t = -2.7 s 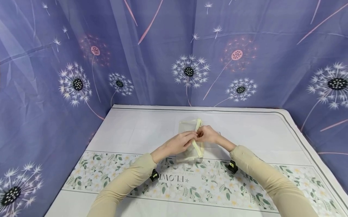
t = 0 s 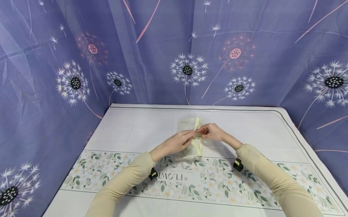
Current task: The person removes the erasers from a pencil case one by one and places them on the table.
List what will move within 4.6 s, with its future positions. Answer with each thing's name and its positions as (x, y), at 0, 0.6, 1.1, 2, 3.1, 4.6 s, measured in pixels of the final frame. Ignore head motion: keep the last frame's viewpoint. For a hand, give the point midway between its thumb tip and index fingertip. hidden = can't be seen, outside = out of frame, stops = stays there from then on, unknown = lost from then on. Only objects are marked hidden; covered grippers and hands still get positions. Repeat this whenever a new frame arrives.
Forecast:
green and orange eraser: (198, 134) (199, 134) (199, 135) (200, 135) (204, 136) (208, 137)
right hand: (201, 135) (202, 136) (204, 136) (204, 137) (208, 137) (212, 138)

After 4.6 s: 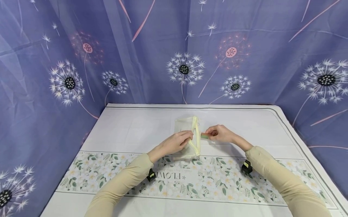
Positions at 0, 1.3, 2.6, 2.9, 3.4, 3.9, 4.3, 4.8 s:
green and orange eraser: (206, 136) (209, 136) (214, 138) (214, 139) (215, 140) stops
right hand: (209, 137) (212, 138) (217, 140) (218, 141) (219, 142) (221, 142) (221, 141) (219, 140)

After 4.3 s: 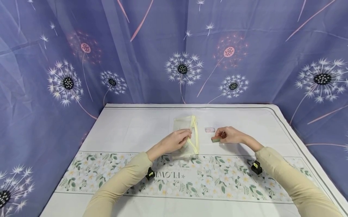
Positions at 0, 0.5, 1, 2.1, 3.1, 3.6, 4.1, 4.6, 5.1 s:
right hand: (220, 140) (217, 139) (214, 135) (208, 132) (204, 132) (204, 133) (201, 133) (198, 135) (193, 138)

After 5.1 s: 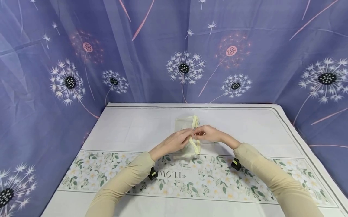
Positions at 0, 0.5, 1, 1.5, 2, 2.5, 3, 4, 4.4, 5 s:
right hand: (195, 137) (194, 138) (193, 140) (193, 141) (192, 140) (194, 144) (195, 146) (197, 148) (197, 147) (199, 146)

